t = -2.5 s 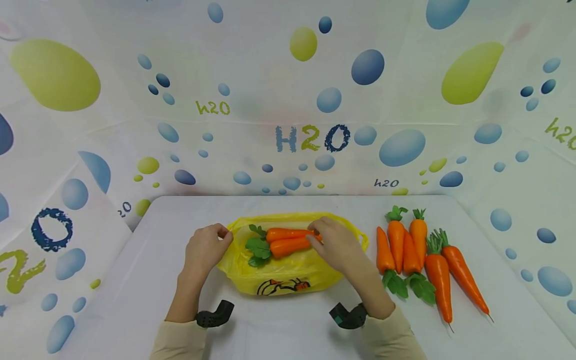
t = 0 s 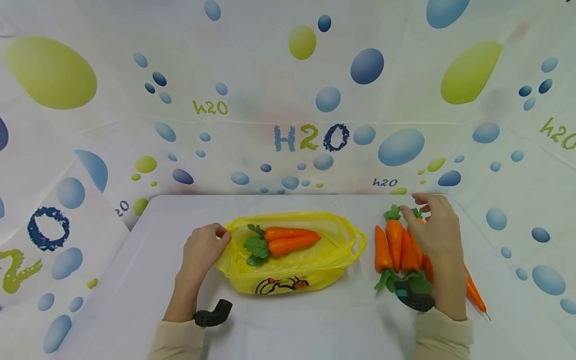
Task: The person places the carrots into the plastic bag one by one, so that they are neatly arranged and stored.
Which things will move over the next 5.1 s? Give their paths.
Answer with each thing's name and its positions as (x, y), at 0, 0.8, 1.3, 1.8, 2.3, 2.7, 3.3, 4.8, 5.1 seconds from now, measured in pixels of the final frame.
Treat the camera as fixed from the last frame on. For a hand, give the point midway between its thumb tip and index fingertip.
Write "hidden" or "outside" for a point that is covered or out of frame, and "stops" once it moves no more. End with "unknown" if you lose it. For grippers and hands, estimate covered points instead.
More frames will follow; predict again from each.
long orange carrot with spiky green top: (470, 286) (470, 286) (470, 286) (470, 286) (470, 286) (470, 286) (459, 271) (465, 268) (468, 265)
right hand: (401, 203) (426, 211) (434, 218) (439, 227) (446, 236) (444, 242) (444, 250) (448, 255) (449, 249)

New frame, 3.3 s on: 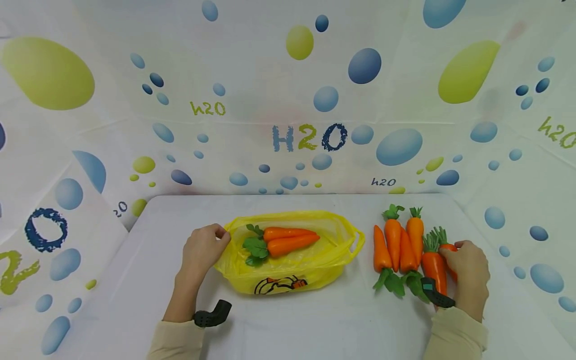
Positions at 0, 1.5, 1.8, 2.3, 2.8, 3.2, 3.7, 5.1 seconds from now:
long orange carrot with spiky green top: (454, 270) (460, 267) (463, 264) (457, 253) (451, 248) (447, 243) (433, 235) (394, 222)
right hand: (443, 249) (446, 254) (447, 248) (441, 236) (435, 229) (429, 223) (417, 214) (376, 199)

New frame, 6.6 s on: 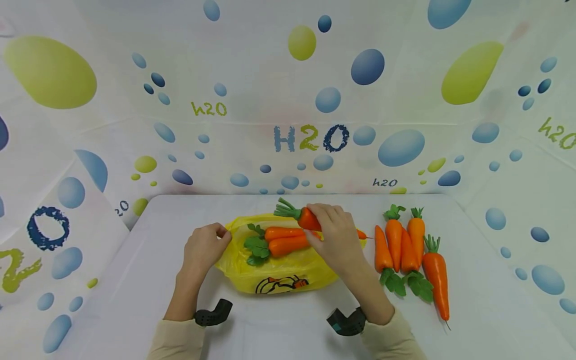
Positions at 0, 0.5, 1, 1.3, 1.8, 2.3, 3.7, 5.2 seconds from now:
long orange carrot with spiky green top: (326, 223) (308, 232) (296, 242) (297, 244) (297, 251) stops
right hand: (300, 219) (282, 232) (270, 243) (273, 246) (272, 253) (269, 260) (279, 263) (286, 248)

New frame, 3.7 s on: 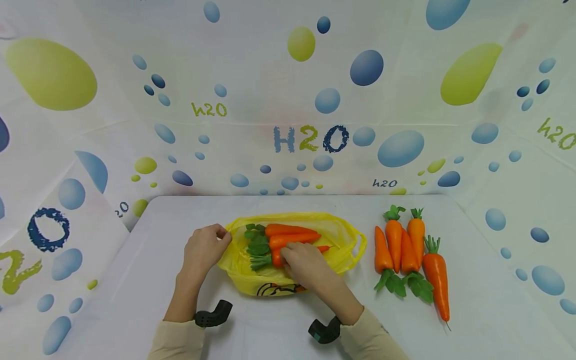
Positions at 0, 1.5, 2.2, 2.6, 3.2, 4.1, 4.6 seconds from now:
right hand: (279, 264) (286, 249) (301, 236) stops

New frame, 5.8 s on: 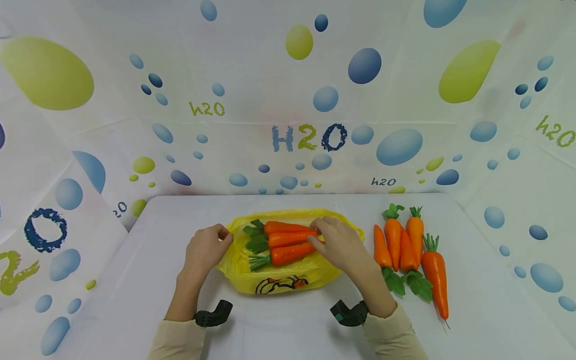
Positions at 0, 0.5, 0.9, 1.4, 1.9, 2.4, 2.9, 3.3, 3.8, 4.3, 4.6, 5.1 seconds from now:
right hand: (303, 235) (306, 229) (323, 218) (351, 209) (385, 206) (410, 211) (425, 220) (431, 228) (435, 236) (433, 245) (431, 249) (428, 254)

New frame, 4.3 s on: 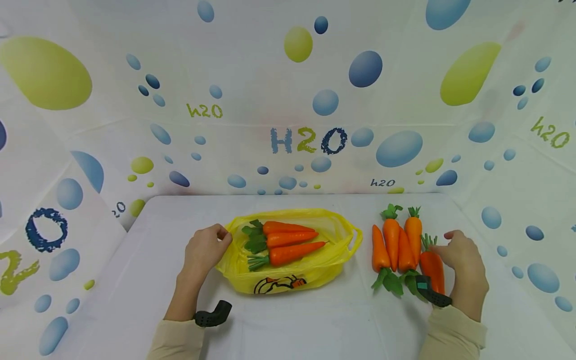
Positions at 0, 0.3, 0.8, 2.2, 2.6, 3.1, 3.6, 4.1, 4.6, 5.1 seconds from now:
long orange carrot with spiky green top: (436, 277) (436, 277) (436, 277) (435, 277) (437, 272) (435, 259) (421, 245) (406, 234) (391, 237) (383, 230)
right hand: (431, 245) (429, 250) (426, 254) (422, 263) (425, 251) (425, 235) (411, 221) (396, 209) (385, 207) (379, 200)

